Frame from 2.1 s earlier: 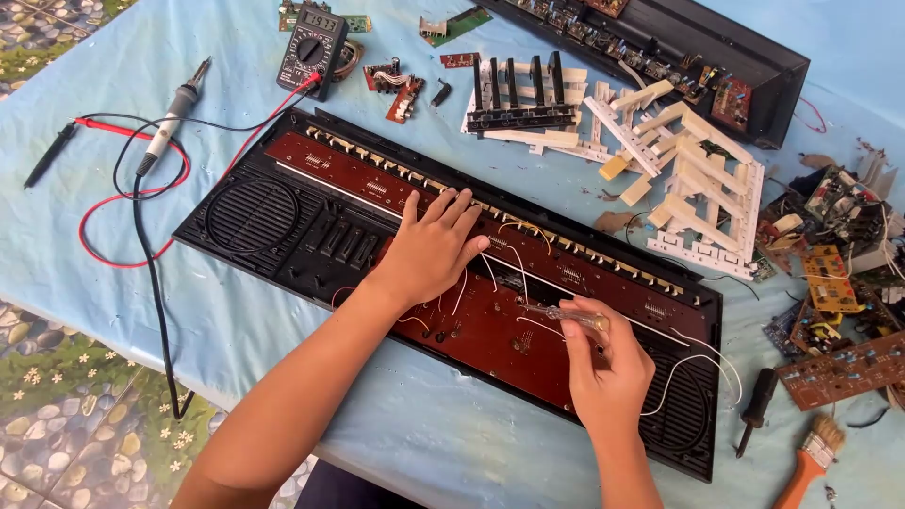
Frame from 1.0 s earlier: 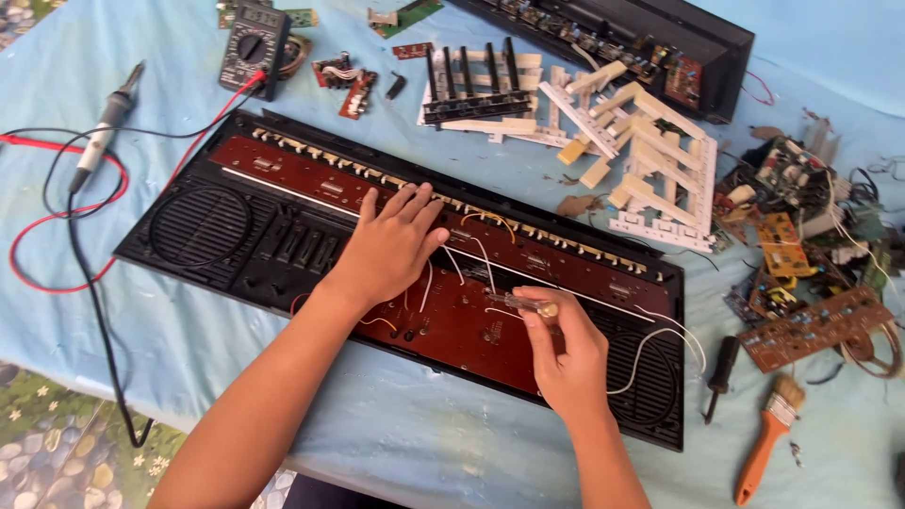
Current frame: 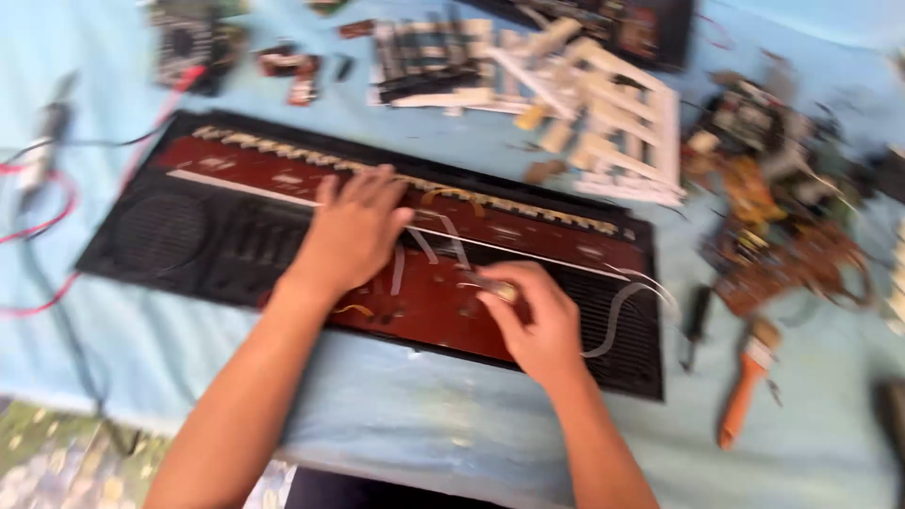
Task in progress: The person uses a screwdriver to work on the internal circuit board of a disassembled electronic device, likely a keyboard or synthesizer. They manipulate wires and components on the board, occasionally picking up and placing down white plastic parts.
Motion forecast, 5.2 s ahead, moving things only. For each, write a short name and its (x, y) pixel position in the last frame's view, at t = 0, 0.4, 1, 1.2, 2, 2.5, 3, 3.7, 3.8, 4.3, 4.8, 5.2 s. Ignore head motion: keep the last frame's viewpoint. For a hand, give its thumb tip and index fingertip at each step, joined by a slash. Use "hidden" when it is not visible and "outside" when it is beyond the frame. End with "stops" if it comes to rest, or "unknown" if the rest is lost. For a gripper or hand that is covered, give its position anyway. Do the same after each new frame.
clear-handled tester screwdriver: (489, 286) (490, 274) (541, 262) (542, 257) (525, 261) (524, 262) (499, 253) (513, 250) (513, 251) (526, 258) (517, 261) (529, 259)
right hand: (484, 291)/(484, 272) (497, 279)/(491, 264) (553, 270)/(556, 256) (546, 263)/(550, 250) (529, 265)/(534, 251) (527, 266)/(532, 251) (501, 253)/(494, 242) (512, 250)/(511, 245) (510, 252)/(513, 249) (519, 256)/(518, 254) (518, 261)/(504, 246) (528, 260)/(520, 248)

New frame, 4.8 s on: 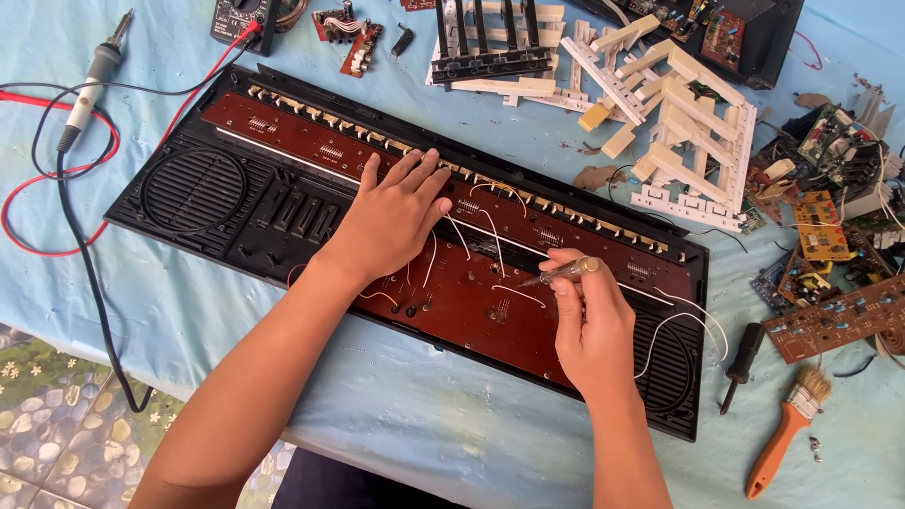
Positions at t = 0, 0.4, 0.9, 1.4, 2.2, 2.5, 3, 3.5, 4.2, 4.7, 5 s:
clear-handled tester screwdriver: (563, 273) (576, 272) (590, 272) (589, 278) (626, 280) (618, 281) (626, 284) (629, 289) (633, 291) (620, 292) (613, 296)
right hand: (565, 274)/(551, 255) (575, 273)/(567, 259) (589, 269)/(588, 266) (588, 274)/(584, 268) (632, 278)/(623, 264) (625, 278)/(613, 265) (634, 279)/(619, 271) (634, 283)/(620, 280) (639, 282)/(626, 283) (625, 285)/(611, 284) (619, 290)/(604, 287)

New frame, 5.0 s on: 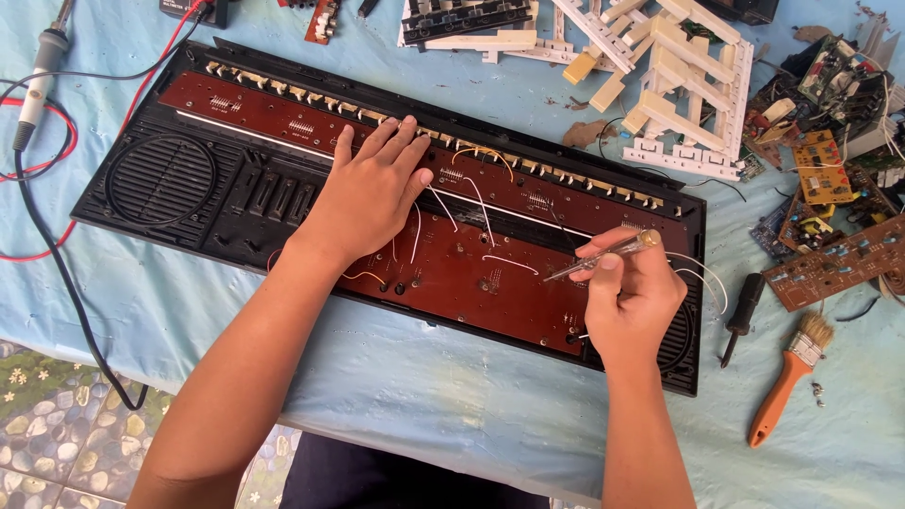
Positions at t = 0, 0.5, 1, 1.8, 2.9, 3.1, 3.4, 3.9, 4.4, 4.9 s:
clear-handled tester screwdriver: (605, 257) (580, 275) (534, 284) (523, 272) (486, 289) (526, 293) (546, 298) (533, 293) (567, 287) (586, 281)
right hand: (611, 250)/(596, 249) (581, 272)/(566, 267) (537, 285)/(522, 280) (527, 274)/(511, 261) (487, 301)/(480, 277) (527, 300)/(527, 289) (550, 302)/(546, 291) (537, 292)/(531, 285) (570, 280)/(563, 281) (581, 269)/(575, 277)

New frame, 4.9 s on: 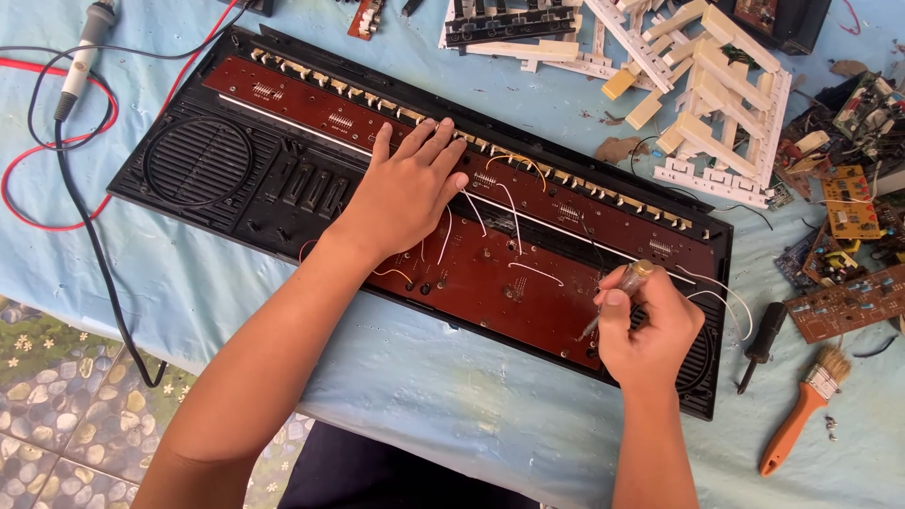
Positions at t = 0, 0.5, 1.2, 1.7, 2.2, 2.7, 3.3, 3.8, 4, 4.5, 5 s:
clear-handled tester screwdriver: (618, 296) (639, 299) (494, 275) (489, 275) (459, 291) (427, 255) (405, 234) (401, 249) (455, 255) (433, 234) (451, 248)
left hand: (466, 176)/(461, 148) (466, 174)/(461, 146) (451, 155)/(452, 118) (433, 137)/(425, 137) (430, 134)/(423, 138) (380, 98)/(369, 121) (384, 98)/(380, 113) stops
right hand: (615, 283)/(605, 290) (641, 286)/(629, 291) (496, 289)/(493, 270) (489, 289)/(494, 261) (456, 312)/(453, 291) (438, 298)/(421, 273) (410, 267)/(405, 236) (418, 259)/(399, 242) (470, 253)/(457, 245) (423, 247)/(430, 228) (442, 247)/(450, 242)

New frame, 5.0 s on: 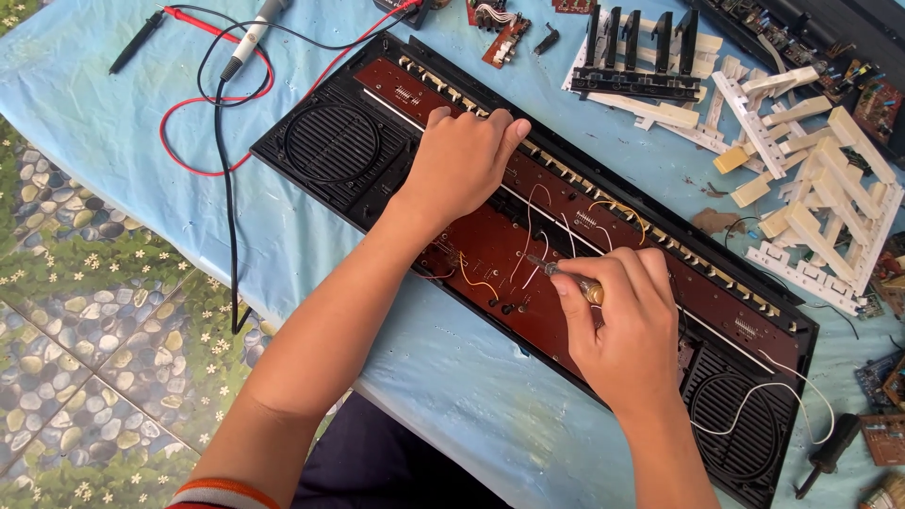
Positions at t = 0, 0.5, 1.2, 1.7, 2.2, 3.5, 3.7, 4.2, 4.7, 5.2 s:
clear-handled tester screwdriver: (564, 277) (579, 291) (612, 276) (639, 284) (675, 299) (749, 395) (740, 362) (764, 362) (799, 342) (642, 332)
left hand: (521, 125)/(505, 140) (521, 123)/(505, 136) (524, 125)/(490, 153) (523, 126)/(492, 152) (523, 126)/(487, 154) (519, 125)/(486, 148) (518, 124)/(485, 146) (519, 124)/(485, 146) (563, 157)/(562, 114) (649, 349)/(697, 268)
right hand: (558, 274)/(563, 271) (572, 282)/(579, 283) (616, 268)/(616, 269) (641, 272)/(647, 283) (686, 282)/(694, 303) (780, 371)/(764, 395) (763, 346)/(758, 374) (793, 349)/(793, 381) (811, 331)/(794, 322) (624, 333)/(635, 297)

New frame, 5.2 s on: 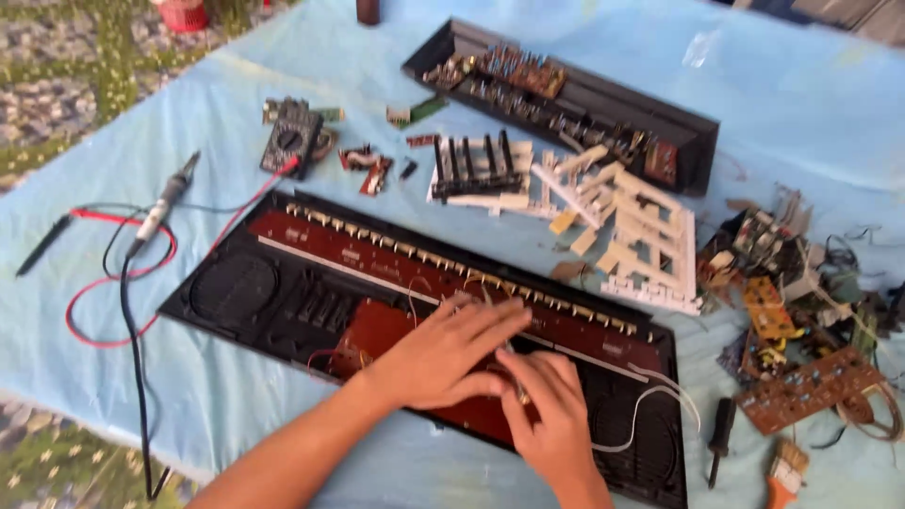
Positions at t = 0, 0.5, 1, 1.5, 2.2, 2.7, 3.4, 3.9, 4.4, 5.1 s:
clear-handled tester screwdriver: (515, 379) (508, 349) (509, 347) (499, 344) (501, 351) (498, 353) (494, 360) (496, 353) (489, 360) (493, 366)
left hand: (505, 390)/(531, 316) (510, 397)/(533, 326) (516, 416)/(533, 325) (518, 417)/(536, 329) (525, 413)/(550, 351) (527, 405)/(544, 354) (526, 409)/(508, 358) (525, 396)/(520, 358) (508, 395)/(494, 378) (518, 418)/(515, 374)
right hand: (502, 384)/(501, 352) (503, 383)/(505, 350) (520, 394)/(519, 342) (508, 396)/(517, 340) (494, 391)/(494, 373) (494, 388)/(494, 376) (494, 391)/(501, 377) (498, 393)/(506, 383) (497, 397)/(502, 409) (487, 406)/(504, 423)

